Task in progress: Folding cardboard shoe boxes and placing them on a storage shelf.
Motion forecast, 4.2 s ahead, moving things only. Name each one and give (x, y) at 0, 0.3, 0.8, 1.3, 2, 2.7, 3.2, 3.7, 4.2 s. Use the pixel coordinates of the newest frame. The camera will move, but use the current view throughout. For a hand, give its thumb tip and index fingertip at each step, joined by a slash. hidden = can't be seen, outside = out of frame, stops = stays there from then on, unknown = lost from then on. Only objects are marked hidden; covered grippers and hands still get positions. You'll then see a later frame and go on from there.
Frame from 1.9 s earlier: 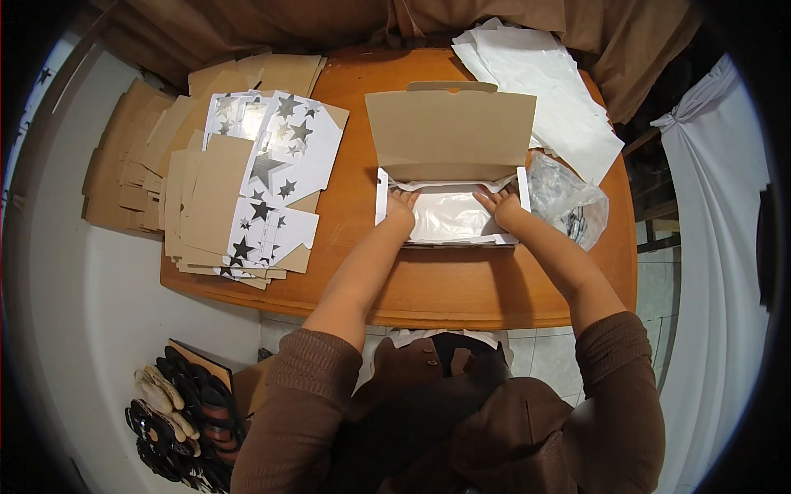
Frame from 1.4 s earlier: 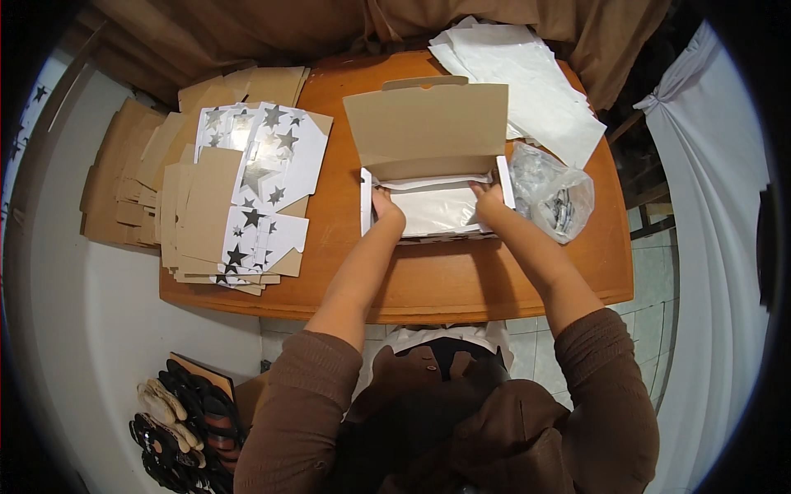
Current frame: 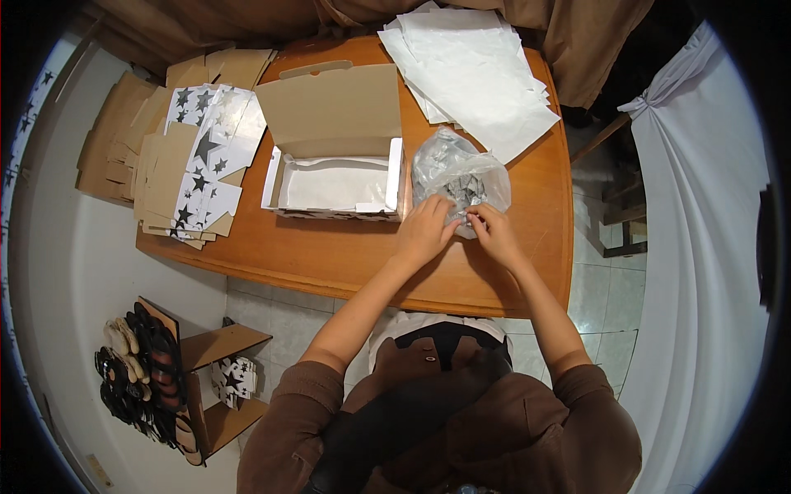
white star-patterned shoe box: (335, 167) (335, 167) (340, 163) stops
small silica gel packet: (465, 217) (435, 216) (314, 173) (307, 179) stops
left hand: (457, 221)/(450, 213) (428, 220)/(422, 216) (278, 192)/(280, 184) (280, 200)/(275, 190) (300, 203)/(306, 190) (308, 205)/(312, 191) (327, 208)/(333, 200) (325, 208)/(334, 199) (325, 206)/(333, 192)
right hand: (469, 218)/(468, 213) (442, 218)/(441, 211) (322, 180)/(326, 172) (302, 155)/(291, 151) (318, 203)/(323, 209) (318, 204)/(322, 212) (365, 208)/(367, 207) (356, 214)/(358, 207) (358, 211)/(361, 208)

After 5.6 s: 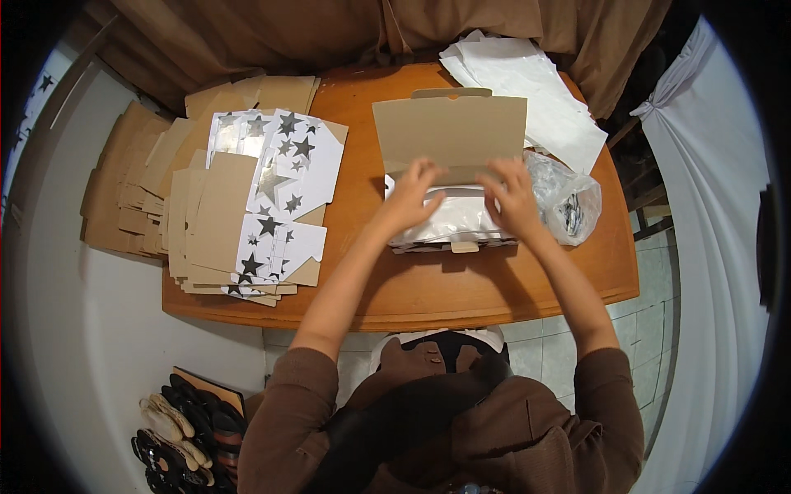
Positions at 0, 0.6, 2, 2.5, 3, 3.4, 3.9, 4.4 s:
left hand: (443, 194)/(445, 171) (412, 146)/(419, 115) (429, 238)/(436, 220) (427, 246)/(430, 236) (454, 258)/(452, 249) (456, 255)/(454, 249) (453, 252)/(460, 250) (454, 248)/(459, 246)
right hand: (491, 193)/(481, 177) (488, 133)/(485, 122) (490, 238)/(481, 218) (495, 242)/(495, 232) (478, 258)/(483, 249) (475, 255)/(480, 249) (475, 250)/(479, 244) (477, 257)/(479, 245)

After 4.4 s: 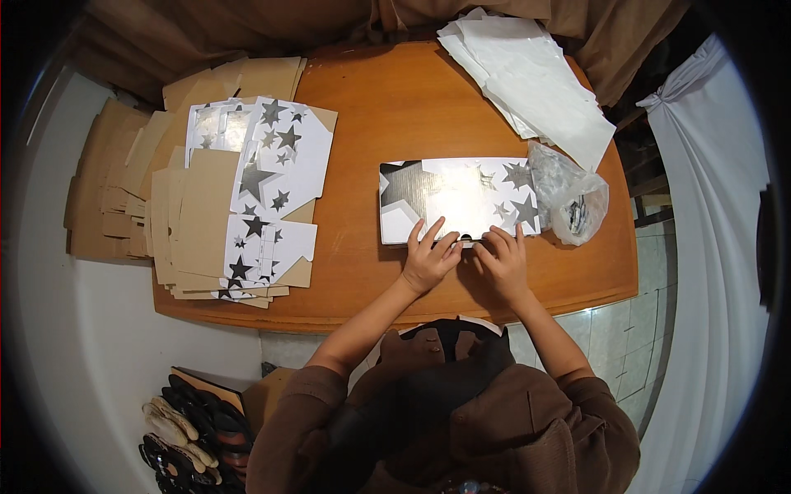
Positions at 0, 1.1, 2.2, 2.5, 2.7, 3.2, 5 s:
white star-patterned shoe box: (459, 201) (457, 201) (451, 190) (462, 206) (472, 206) (443, 264) hidden
left hand: (453, 248)/(458, 246) (479, 245)/(474, 195) (419, 270)/(409, 227) (426, 260)/(409, 209) (424, 243)/(453, 215) (425, 308)/(428, 281) unknown
right hand: (476, 258)/(479, 246) (488, 167)/(488, 157) (491, 229)/(492, 207) (502, 221)/(502, 189) (503, 227)/(502, 199) (472, 279)/(459, 263) unknown

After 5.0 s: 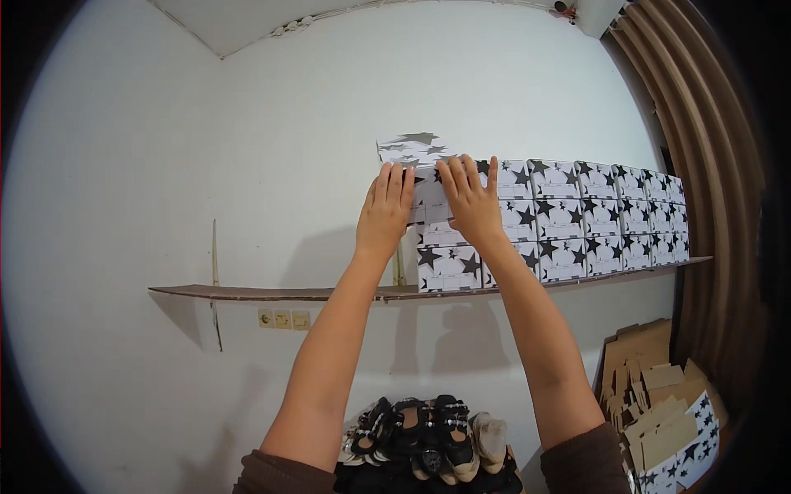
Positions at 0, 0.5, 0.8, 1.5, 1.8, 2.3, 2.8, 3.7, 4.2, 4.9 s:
white star-patterned shoe box: (423, 170) (440, 174) (440, 177) (443, 182) (443, 182) (443, 182) hidden hidden hidden hidden
white star-patterned shoe box: (677, 442) (677, 442) (677, 442) (677, 442) (677, 442) (677, 442) (677, 442) (681, 464) hidden hidden
left hand: (397, 218)/(407, 171) (413, 204)/(412, 181) (430, 226)/(421, 195) (443, 276)/(435, 251) (523, 355)/(520, 338) outside unknown
right hand: (456, 210)/(439, 166) (466, 201)/(448, 158) (443, 220)/(449, 190) (477, 276)/(465, 266) (560, 362)/(552, 353) unknown

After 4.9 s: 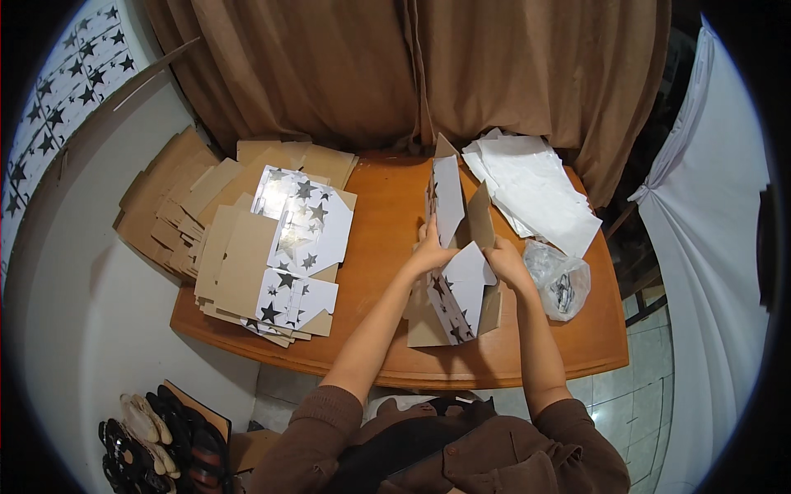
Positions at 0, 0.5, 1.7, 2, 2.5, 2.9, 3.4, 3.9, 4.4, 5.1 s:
white star-patterned shoe box: (459, 253) (484, 275) (479, 276) (482, 275) (485, 271) (480, 278) (479, 278) (494, 274) (487, 275) (483, 279)
left hand: (464, 248)/(429, 213) (450, 325)/(440, 286) (473, 273)/(458, 235) (459, 251)/(457, 212) (466, 305)/(460, 279) (449, 308)/(458, 283) (451, 298)/(463, 273) (496, 340)/(497, 327) (486, 299)/(480, 295) (468, 305)/(467, 303)
right hand: (485, 246)/(480, 243) (518, 250)/(518, 244) (488, 292)/(501, 257) (482, 303)/(496, 269) (477, 302)/(492, 268) (478, 311)/(489, 268) (480, 313)/(488, 272) (503, 288)/(503, 265) stops

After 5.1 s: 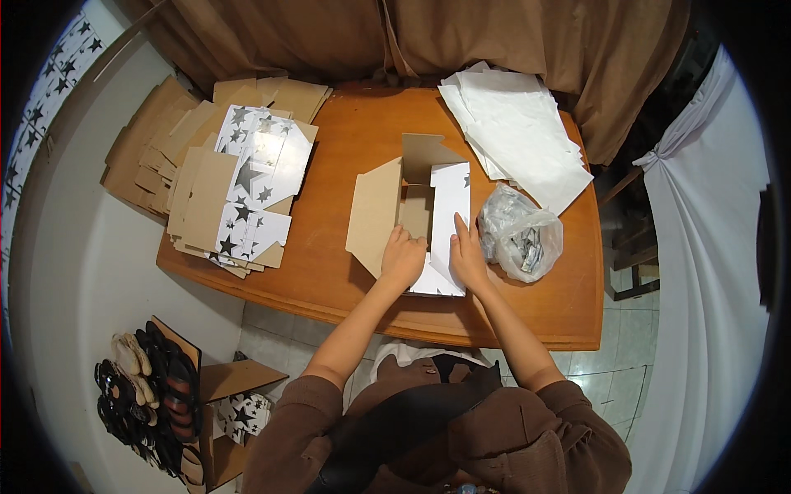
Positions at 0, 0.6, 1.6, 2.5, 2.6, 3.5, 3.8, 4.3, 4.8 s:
left hand: (417, 249)/(418, 246) (419, 247)/(423, 236) (428, 245)/(425, 239) (425, 251)/(420, 248) (425, 243)/(424, 233) (416, 180)/(433, 181) stops
right hand: (456, 237)/(458, 215) (457, 237)/(460, 212) (448, 226)/(449, 202) (457, 231)/(461, 209) (456, 229)/(462, 207) (436, 216)/(445, 188) stops

